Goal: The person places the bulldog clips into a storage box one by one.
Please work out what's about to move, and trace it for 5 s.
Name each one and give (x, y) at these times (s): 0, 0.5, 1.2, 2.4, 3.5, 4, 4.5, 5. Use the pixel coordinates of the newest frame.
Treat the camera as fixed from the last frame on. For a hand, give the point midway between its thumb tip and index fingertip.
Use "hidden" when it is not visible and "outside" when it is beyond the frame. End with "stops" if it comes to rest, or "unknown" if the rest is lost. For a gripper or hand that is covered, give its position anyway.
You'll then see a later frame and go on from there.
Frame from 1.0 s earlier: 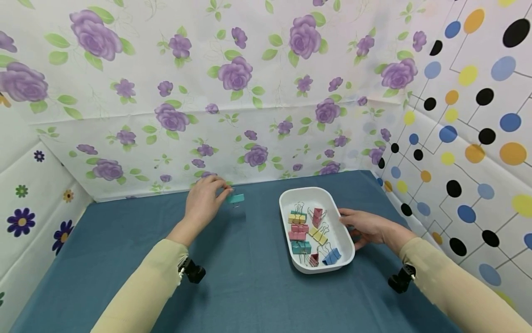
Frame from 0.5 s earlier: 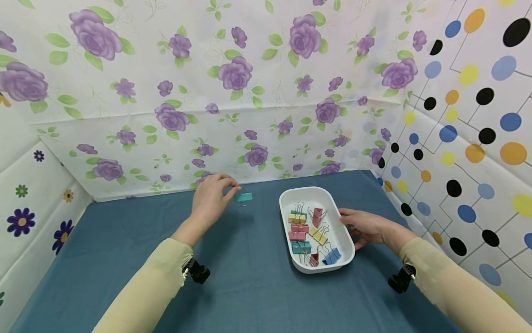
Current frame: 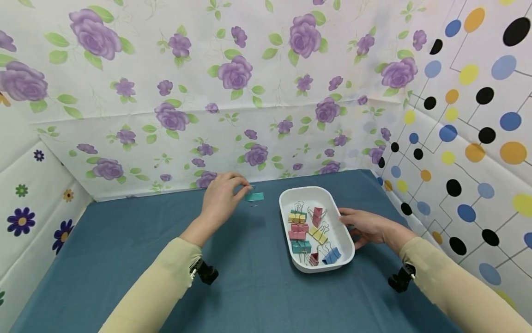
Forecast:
teal bulldog clip: (254, 197) (266, 198) (284, 206) (305, 218) (314, 226) (315, 228) (312, 236) (312, 236)
left hand: (248, 189) (260, 189) (275, 197) (299, 208) (308, 215) (310, 217) (309, 213) (304, 206)

